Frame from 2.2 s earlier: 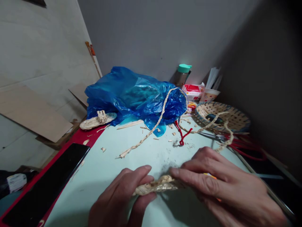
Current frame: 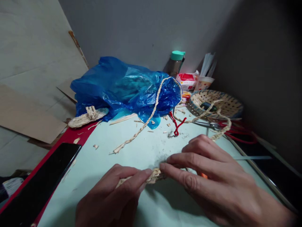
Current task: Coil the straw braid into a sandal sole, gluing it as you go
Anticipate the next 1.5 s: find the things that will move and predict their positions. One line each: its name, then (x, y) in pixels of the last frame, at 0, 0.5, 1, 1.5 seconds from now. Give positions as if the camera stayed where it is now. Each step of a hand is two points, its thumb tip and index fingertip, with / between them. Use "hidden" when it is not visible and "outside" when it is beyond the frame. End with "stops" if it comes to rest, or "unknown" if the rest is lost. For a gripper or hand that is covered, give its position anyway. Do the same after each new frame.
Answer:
right hand: (183, 174)/(161, 170) (181, 173)/(160, 169) (167, 186)/(154, 172) (173, 180)/(171, 177)

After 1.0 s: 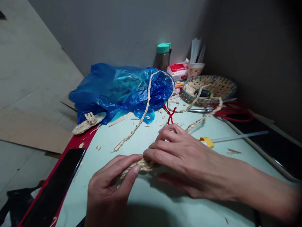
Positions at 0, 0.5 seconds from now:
coiled straw braid sole: (142, 165) (150, 163)
left hand: (137, 164)/(144, 159) (134, 161)/(138, 147)
right hand: (161, 172)/(148, 161) (167, 166)/(165, 163)

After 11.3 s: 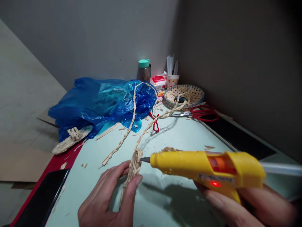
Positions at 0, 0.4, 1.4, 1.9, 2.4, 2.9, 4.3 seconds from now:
yellow hot glue gun: hidden (199, 154) (187, 176) (190, 171) (193, 167) (194, 165) (199, 151)
coiled straw braid sole: (134, 169) (132, 161) (132, 162) (133, 162) (134, 162) (135, 165) (136, 165)

